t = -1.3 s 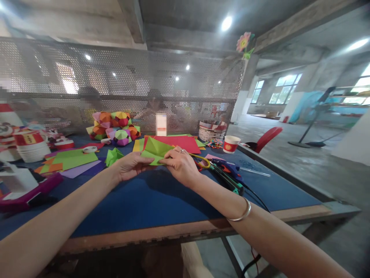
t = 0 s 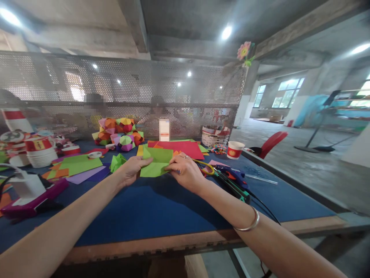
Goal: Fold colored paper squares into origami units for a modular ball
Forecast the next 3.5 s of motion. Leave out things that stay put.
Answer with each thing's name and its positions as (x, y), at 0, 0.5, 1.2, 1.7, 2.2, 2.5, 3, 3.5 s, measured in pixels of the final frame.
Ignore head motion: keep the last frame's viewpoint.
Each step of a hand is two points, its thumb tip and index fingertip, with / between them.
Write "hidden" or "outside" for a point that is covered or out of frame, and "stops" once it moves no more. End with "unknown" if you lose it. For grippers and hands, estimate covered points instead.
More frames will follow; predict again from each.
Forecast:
green origami paper square: (156, 162) (156, 163) (165, 187) (162, 194) (163, 193) (162, 194) (162, 194) (161, 191)
left hand: (156, 160)/(158, 160) (158, 165)/(158, 164) (154, 210)/(161, 173) (154, 209)/(159, 206) (149, 191)/(142, 201) (148, 189)/(142, 199) (148, 188)/(141, 198) (146, 201)/(172, 195)
right hand: (168, 169)/(163, 171) (166, 170)/(159, 165) (177, 184)/(166, 186) (174, 201)/(172, 203) (169, 186)/(173, 189) stops

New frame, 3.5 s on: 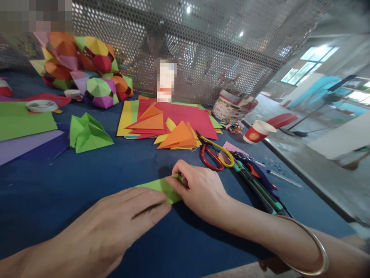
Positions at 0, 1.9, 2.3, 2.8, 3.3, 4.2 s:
green origami paper square: (159, 191) (165, 188) (162, 192) (159, 193) (159, 198) (173, 165)
right hand: (170, 178)/(174, 179) (171, 192)/(177, 168) (173, 196)/(179, 164) (184, 189)/(179, 165) (160, 185)/(161, 177) (191, 158)/(181, 168)

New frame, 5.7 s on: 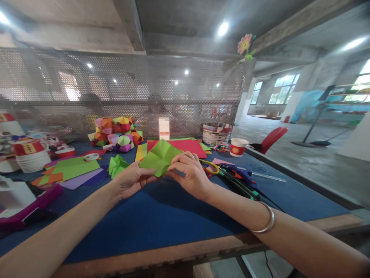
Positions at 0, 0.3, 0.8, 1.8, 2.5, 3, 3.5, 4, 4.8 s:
left hand: (159, 170)/(159, 162) (165, 174)/(166, 166) (169, 175)/(169, 168) (167, 171)/(162, 163) (167, 171)/(162, 163) (167, 171)/(161, 167) (172, 174)/(164, 170) (164, 169)/(158, 165) (173, 173)/(164, 168)
right hand: (165, 172)/(167, 173) (167, 169)/(171, 171) (167, 169)/(172, 171) (165, 165)/(167, 164) (161, 171)/(167, 171) (165, 165)/(173, 172) (161, 173)/(162, 163) (168, 163)/(178, 169) (161, 169)/(166, 173)

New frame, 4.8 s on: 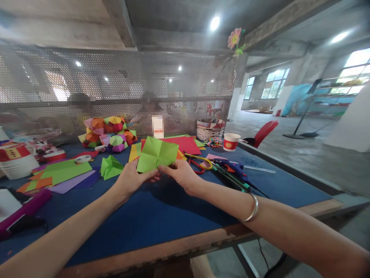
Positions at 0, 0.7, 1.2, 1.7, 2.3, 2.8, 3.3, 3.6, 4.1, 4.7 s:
green origami paper square: (157, 155) (163, 150) (161, 155) (157, 155) (158, 157) (157, 157) (159, 158) (161, 157) (159, 158) (157, 158)
left hand: (165, 171)/(157, 167) (149, 164)/(144, 140) (151, 167)/(161, 168) (157, 170)/(154, 170) (161, 170)/(151, 165) (160, 170)/(150, 164) (162, 171)/(152, 161) (159, 166)/(149, 146) (161, 171)/(154, 158) (158, 168)/(152, 159)
right hand: (153, 167)/(159, 171) (162, 161)/(163, 163) (160, 167)/(163, 173) (155, 172)/(166, 177) (154, 177)/(162, 182) (150, 180)/(157, 181) (151, 183)/(151, 176) (153, 180)/(153, 174) (152, 182)/(153, 177) (150, 183)/(156, 180)

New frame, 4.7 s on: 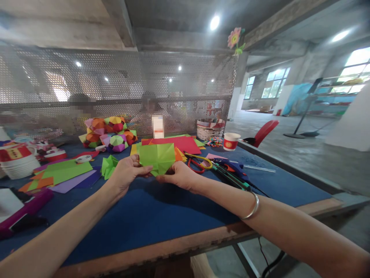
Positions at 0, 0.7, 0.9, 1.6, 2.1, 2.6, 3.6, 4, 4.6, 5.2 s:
green origami paper square: (157, 158) (159, 155) (159, 155) (155, 159) (156, 158) (151, 161) (155, 165) (155, 165) (154, 159) (155, 159)
left hand: (158, 168)/(152, 159) (158, 162)/(154, 166) (163, 173)/(158, 174) (164, 169)/(161, 169) (157, 168)/(153, 169) (147, 161)/(150, 160) (161, 167)/(158, 165) (163, 169)/(158, 165) (158, 164)/(151, 162) (159, 163)/(153, 157)
right hand: (151, 182)/(156, 179) (152, 178)/(158, 177) (151, 180)/(157, 178) (148, 184)/(157, 183) (162, 165)/(167, 154) (164, 164)/(165, 149) (157, 172)/(163, 173) (157, 172)/(164, 172) (153, 166)/(156, 163) (154, 166)/(159, 173)

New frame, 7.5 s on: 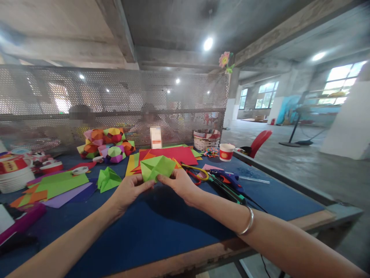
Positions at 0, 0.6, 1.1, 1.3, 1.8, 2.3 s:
green origami paper square: (157, 168) (155, 171) (156, 169) (156, 169) (156, 167) (155, 185)
left hand: (159, 183)/(153, 186) (157, 186)/(152, 190) (154, 184)/(151, 184) (154, 182)/(149, 183) (153, 181)/(148, 181) (154, 194)/(154, 187)
right hand: (153, 177)/(154, 177) (150, 183)/(153, 182) (156, 179)/(162, 185) (155, 178)/(164, 183) (154, 178)/(161, 184) (157, 167)/(161, 177)

